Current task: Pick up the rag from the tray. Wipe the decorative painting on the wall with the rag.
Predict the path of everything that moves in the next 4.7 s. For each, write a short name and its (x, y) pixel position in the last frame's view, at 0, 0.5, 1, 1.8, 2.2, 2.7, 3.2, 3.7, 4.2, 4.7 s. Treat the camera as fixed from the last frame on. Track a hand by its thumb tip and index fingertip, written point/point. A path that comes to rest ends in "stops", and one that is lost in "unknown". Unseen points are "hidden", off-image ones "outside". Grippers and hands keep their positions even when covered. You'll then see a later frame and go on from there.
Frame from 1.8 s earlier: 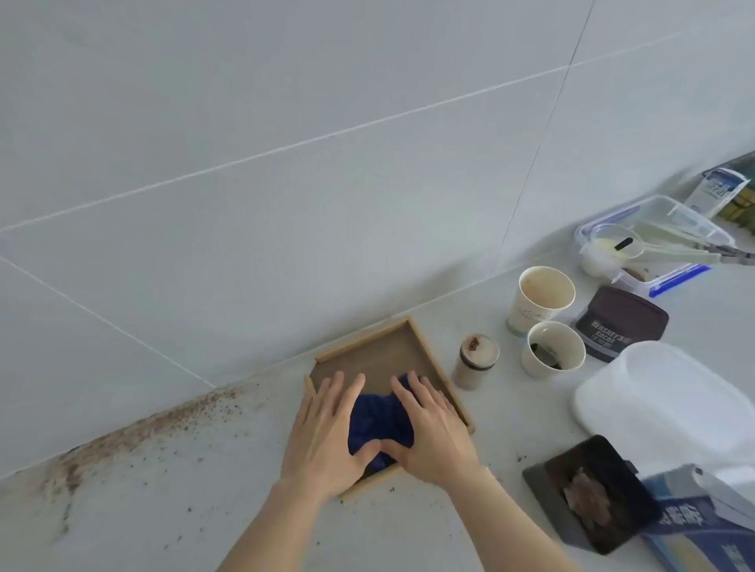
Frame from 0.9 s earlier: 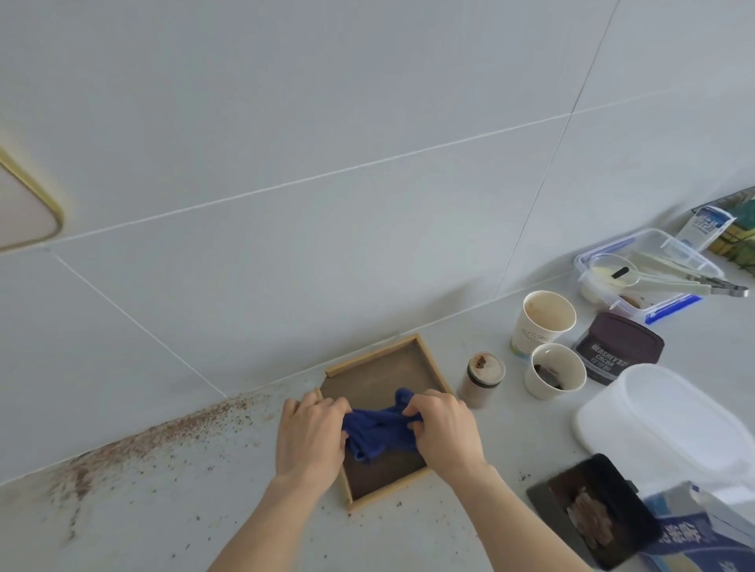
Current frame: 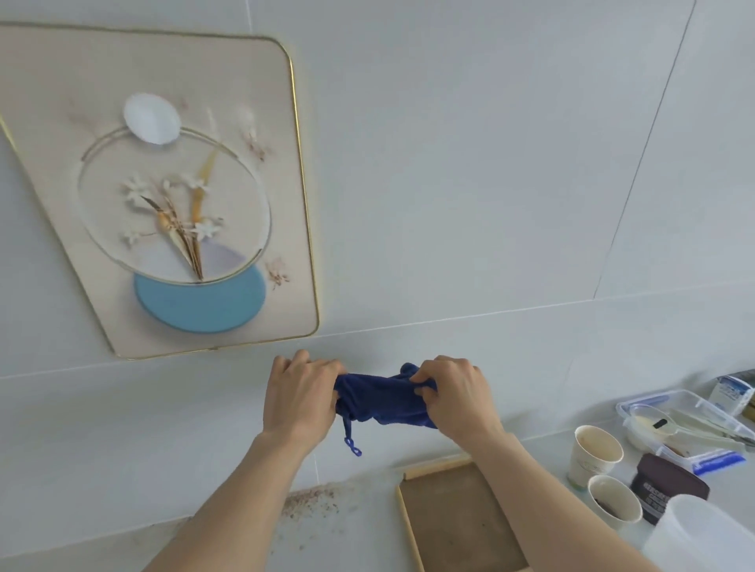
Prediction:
dark blue cloth rag: (382, 397) (273, 363) (243, 326) (280, 250) (289, 290) (286, 219) (293, 281) (297, 340) (246, 186) (250, 201)
left hand: (331, 385)/(338, 382) (212, 343)/(222, 340) (236, 319)/(235, 316) (234, 248)/(229, 205) (233, 247)/(229, 203) (233, 247)/(227, 202) (233, 247)/(227, 203) (240, 252)/(227, 203) (219, 197)/(193, 143) (223, 198)/(195, 146)
right hand: (431, 387)/(413, 384) (330, 342)/(314, 335) (259, 284)/(249, 308) (284, 271)/(272, 247) (292, 314)/(269, 300) (298, 240)/(279, 233) (310, 299)/(285, 290) (310, 343)/(290, 336) (281, 145)/(261, 128) (269, 163)/(266, 136)

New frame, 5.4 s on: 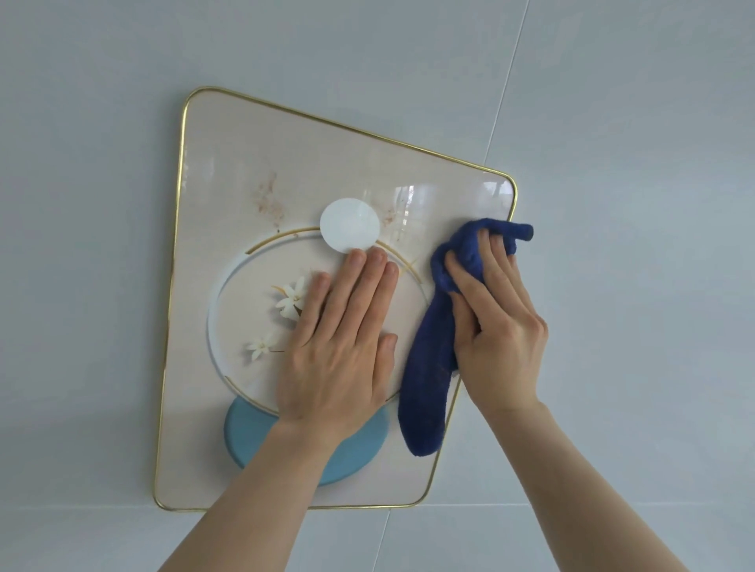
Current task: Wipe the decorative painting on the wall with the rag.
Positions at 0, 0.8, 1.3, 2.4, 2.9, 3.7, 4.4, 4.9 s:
dark blue cloth rag: (441, 327) (437, 405) (449, 333) (378, 283) (383, 309) (357, 320) (259, 285) (274, 281)
left hand: (384, 322)/(380, 259) (386, 328)/(381, 258) (364, 322)/(351, 245) (342, 322)/(336, 261) (341, 324)/(336, 259) (282, 318)/(250, 235) (269, 331)/(194, 234) (265, 331)/(193, 236)
right hand: (467, 279)/(457, 256) (473, 369)/(442, 356) (477, 269)/(477, 241) (409, 233)/(384, 219) (409, 262)/(389, 251) (402, 252)/(379, 222) (286, 210)/(264, 188) (307, 211)/(260, 196)

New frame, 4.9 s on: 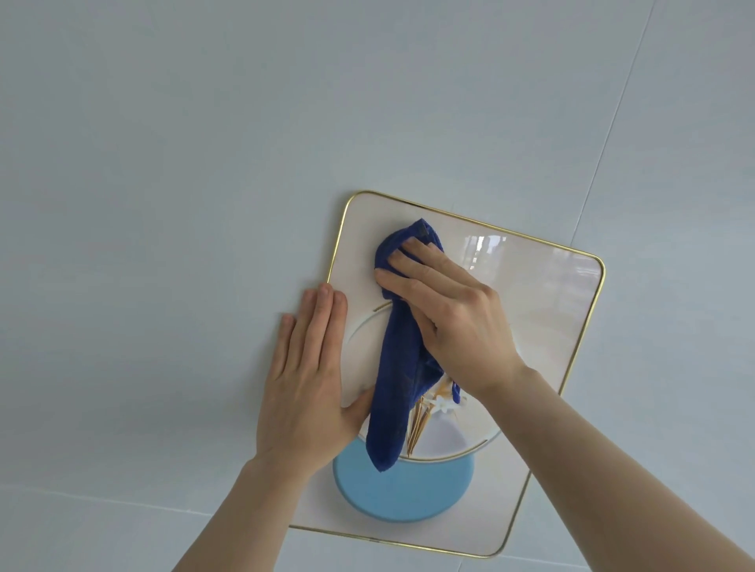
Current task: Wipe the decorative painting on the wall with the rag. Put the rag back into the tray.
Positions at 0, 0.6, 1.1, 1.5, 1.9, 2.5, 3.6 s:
dark blue cloth rag: (405, 340) (428, 362) (415, 393) (463, 459) outside outside outside
left hand: (375, 376)/(332, 295) (387, 377)/(330, 295) (384, 377)/(329, 296) (388, 383)/(330, 293) (455, 469)/(420, 387) outside outside
right hand: (424, 281)/(391, 269) (441, 309)/(418, 295) (431, 340)/(402, 329) (472, 413)/(444, 405) outside/(543, 558) outside outside

